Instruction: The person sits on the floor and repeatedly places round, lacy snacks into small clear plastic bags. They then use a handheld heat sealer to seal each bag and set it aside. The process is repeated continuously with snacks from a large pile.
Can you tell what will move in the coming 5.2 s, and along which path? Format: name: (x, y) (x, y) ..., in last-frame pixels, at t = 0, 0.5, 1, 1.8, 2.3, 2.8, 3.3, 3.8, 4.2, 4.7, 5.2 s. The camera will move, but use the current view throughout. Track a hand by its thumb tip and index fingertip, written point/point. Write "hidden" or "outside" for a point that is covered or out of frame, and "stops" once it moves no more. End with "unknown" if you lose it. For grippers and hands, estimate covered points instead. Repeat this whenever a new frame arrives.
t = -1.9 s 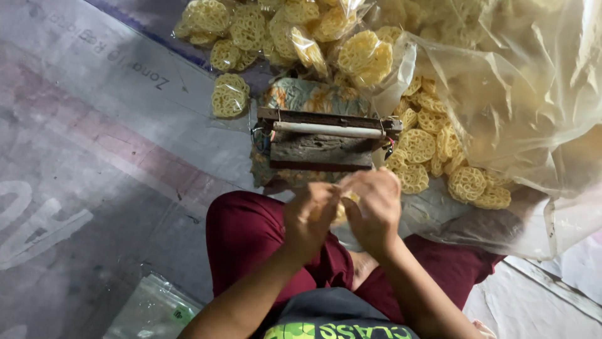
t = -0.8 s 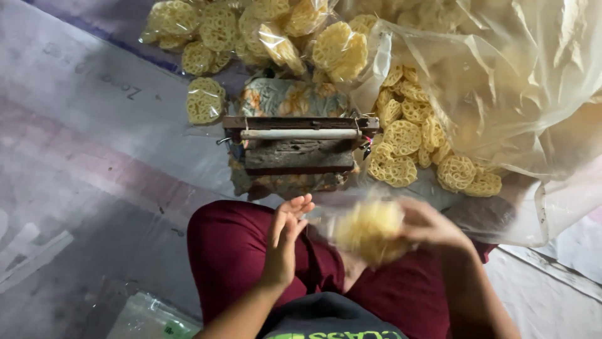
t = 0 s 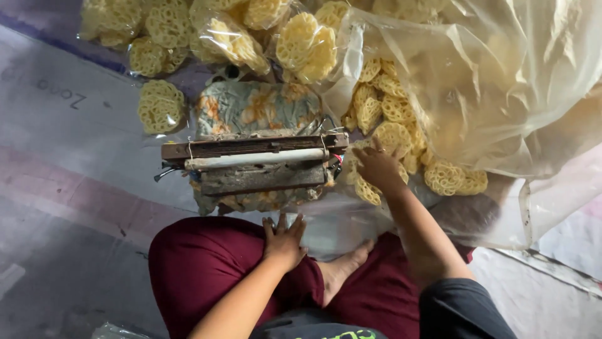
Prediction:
small clear plastic bag: (331, 229) (329, 230) (301, 251) (315, 275) (308, 302) (306, 268) (320, 315) (313, 320) (306, 313) (305, 296) (285, 264)
handful of round lacy snacks: hidden (400, 162) (411, 167) (412, 191) (310, 302) (308, 270) (323, 323) outside (300, 336) (298, 310) (276, 264)
left hand: (306, 248)/(303, 224) (302, 231)/(296, 210) (300, 245)/(303, 227) (285, 265)/(295, 275) (301, 283)/(316, 264) (301, 286)/(309, 255) outside/(315, 268) outside/(304, 288) outside/(292, 295) (243, 325)/(243, 330) (238, 279)/(242, 272)
right hand: (357, 166)/(352, 152) (403, 175)/(407, 146) (423, 180)/(426, 181) (417, 209)/(422, 185) (336, 315)/(315, 307) (341, 285)/(333, 269) (353, 288)/(364, 257) (344, 319)/(352, 333) (366, 308)/(357, 306) (363, 298)/(364, 299) (327, 276)/(326, 274)

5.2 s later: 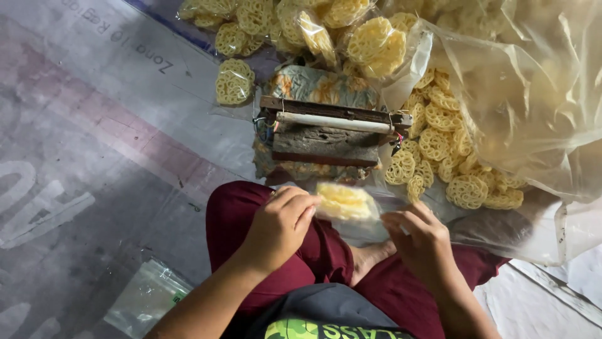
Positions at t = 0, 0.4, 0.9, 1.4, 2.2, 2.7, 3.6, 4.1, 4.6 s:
small clear plastic bag: (348, 207) (333, 172) (331, 169) (332, 179) (360, 228) (369, 236) hidden hidden hidden
handful of round lacy snacks: (344, 202) (333, 175) (331, 172) (330, 183) (352, 232) (372, 238) hidden hidden hidden
handful of round lacy snacks: hidden hidden hidden hidden hidden hidden (399, 169) (423, 182) (404, 178)
left hand: (312, 207)/(317, 201) (305, 138)/(307, 142) (303, 126)/(304, 128) (307, 151)/(309, 153) (330, 231)/(323, 167) (275, 208)/(295, 189) (346, 215)/(349, 207) (351, 217)/(353, 204) (332, 219)/(327, 206)
right hand: (386, 221)/(384, 220) (373, 142)/(372, 139) (374, 136)/(372, 138) (380, 154)/(378, 149) (357, 258)/(371, 213) (378, 250)/(379, 243) (399, 170)/(411, 162) (430, 179)/(433, 186) (410, 180)/(411, 185)

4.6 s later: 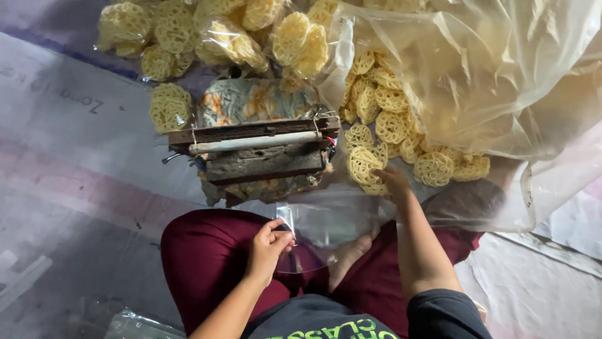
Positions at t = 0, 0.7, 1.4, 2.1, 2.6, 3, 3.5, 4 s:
small clear plastic bag: (322, 231) (307, 231) (325, 231) (329, 242) (329, 244) (328, 234) (327, 233) (323, 229)
handful of round lacy snacks: (367, 169) (366, 161) (334, 218) (333, 237) (330, 238) (333, 223) (336, 222) (332, 219)
left hand: (289, 234)/(285, 220) (285, 237)/(282, 235) (309, 231)/(314, 211) (308, 233)/(312, 223) (314, 247)/(317, 232) (306, 226)/(308, 213) (302, 227)/(302, 216) (297, 228)/(294, 214)
right hand: (373, 170)/(376, 175) (364, 160)/(368, 158) (340, 239)/(349, 205) (339, 244)/(344, 204) (338, 226)/(337, 205) (362, 219)/(350, 204) (386, 208)/(374, 191) (377, 206)/(352, 201)

